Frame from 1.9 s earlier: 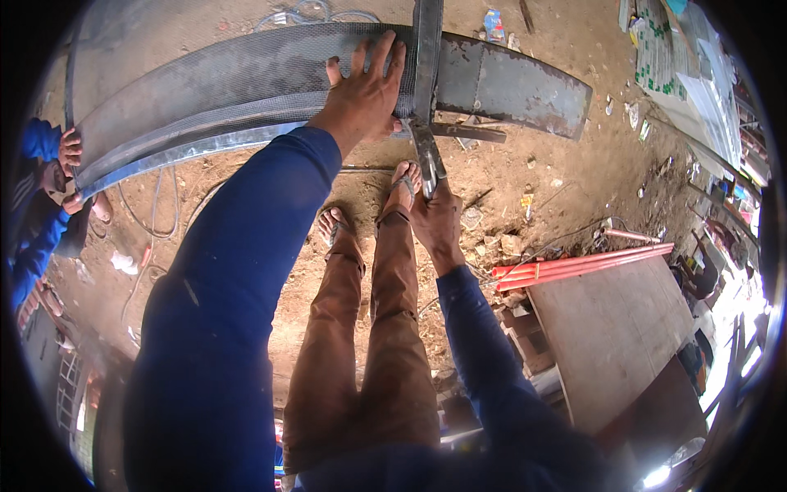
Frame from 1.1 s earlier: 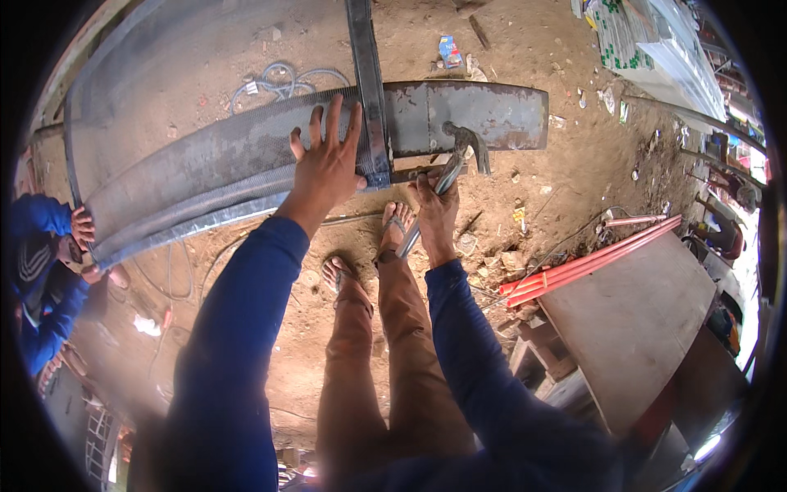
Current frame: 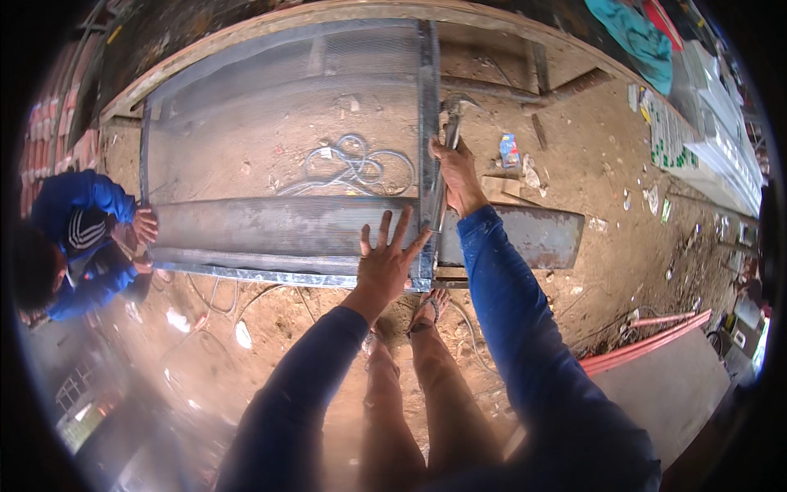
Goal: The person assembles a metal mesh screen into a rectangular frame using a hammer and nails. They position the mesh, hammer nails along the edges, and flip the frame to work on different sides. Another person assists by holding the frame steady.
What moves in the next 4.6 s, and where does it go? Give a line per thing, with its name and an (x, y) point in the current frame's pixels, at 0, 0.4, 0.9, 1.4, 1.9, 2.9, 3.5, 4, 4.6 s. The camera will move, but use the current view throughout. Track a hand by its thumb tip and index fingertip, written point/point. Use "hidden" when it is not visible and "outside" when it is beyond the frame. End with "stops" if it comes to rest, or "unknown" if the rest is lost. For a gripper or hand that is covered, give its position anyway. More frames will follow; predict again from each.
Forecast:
claw hammer with metal handle: (448, 150) (431, 143) (425, 127) (471, 250) (446, 295) (435, 284) (450, 287) (499, 267) (520, 247)
left hand: (407, 282)/(429, 229) (406, 264)/(427, 215) (406, 254)/(425, 193) (405, 253)/(426, 194) (406, 245)/(429, 190) (407, 246)/(427, 189) (402, 246)/(424, 189) (405, 250)/(425, 186) (402, 259)/(414, 201)
right hand: (433, 139)/(435, 135) (420, 124)/(425, 120) (412, 105)/(416, 102) (447, 254)/(453, 246) (432, 302)/(437, 301) (434, 305)/(434, 298) (432, 299)/(430, 303) (492, 283)/(501, 275) (517, 260)/(527, 240)

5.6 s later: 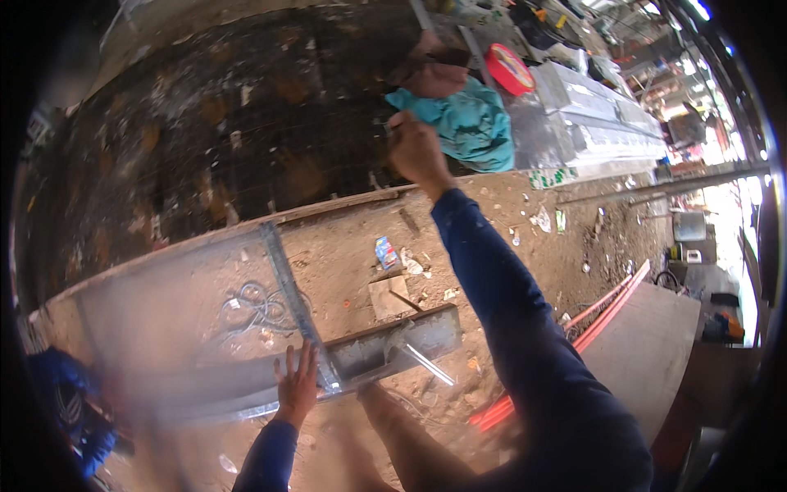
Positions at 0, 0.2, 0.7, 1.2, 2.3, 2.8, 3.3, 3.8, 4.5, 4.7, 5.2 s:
brown tool pouch: (433, 74) (433, 74) (421, 61) (330, 78) (323, 119) (347, 140) hidden hidden hidden hidden hidden
small nail: hidden hidden hidden hidden hidden hidden (361, 386) (337, 387) stops
left hand: (323, 391)/(313, 350) (323, 392)/(314, 350) (323, 389)/(313, 350) (321, 388)/(312, 351) (317, 383)/(318, 350) (324, 391)/(318, 345) (325, 386)/(319, 342) (323, 382)/(317, 339) (317, 375)/(309, 332) (327, 380)/(317, 330) (322, 375)/(319, 331)
right hand: (397, 130)/(400, 121) (397, 135)/(400, 130) (441, 89)/(440, 61) (327, 119)/(318, 103) (328, 111)/(319, 107) (343, 89)/(334, 78) (362, 388)/(363, 379) (341, 388)/(339, 386) (335, 386)/(332, 382) stops

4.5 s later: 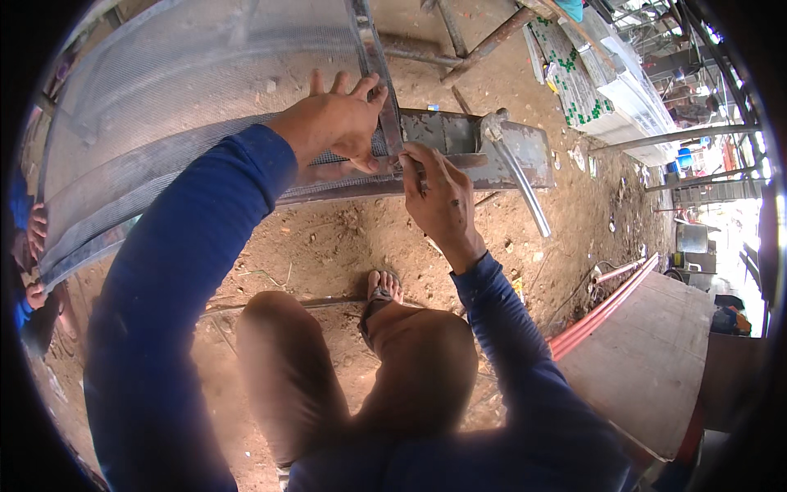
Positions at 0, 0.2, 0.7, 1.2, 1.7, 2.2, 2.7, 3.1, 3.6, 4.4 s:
left hand: (363, 175)/(375, 90) (381, 178)/(389, 91) (373, 170)/(396, 82) (383, 156)/(401, 115) (413, 151)/(420, 141) (417, 156)/(426, 137) (399, 157)/(403, 137) (402, 157)/(402, 145) (395, 151)/(396, 140) (400, 153)/(404, 142)
right hand: (408, 161)/(409, 144) (418, 160)/(416, 143) (415, 157)/(410, 141) (418, 155)/(415, 136) (422, 161)/(418, 139) (435, 160)/(422, 143) (452, 180)/(445, 168) (434, 178)/(434, 179) (431, 170)/(435, 172) (429, 167)/(423, 153)

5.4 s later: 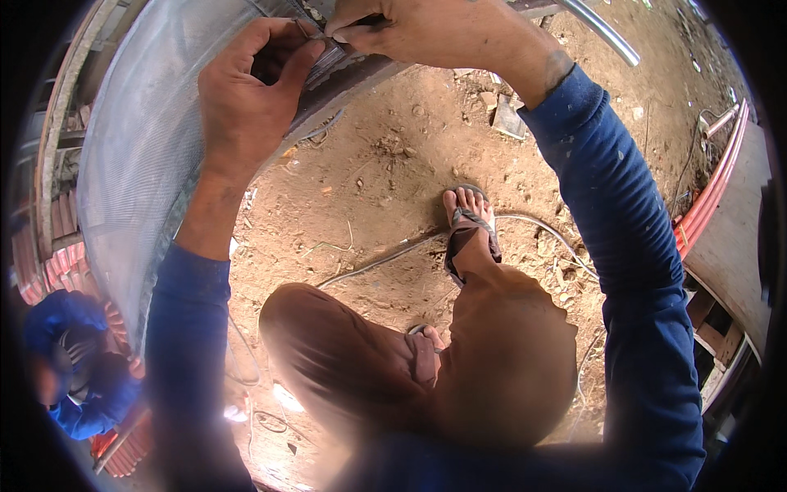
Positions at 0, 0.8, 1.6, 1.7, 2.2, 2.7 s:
claw hammer with metal handle: (583, 12) (583, 12) outside outside outside (465, 88)
right hand: (356, 29)/(351, 29) (355, 37)/(341, 32) outside outside outside (440, 102)/(437, 58)

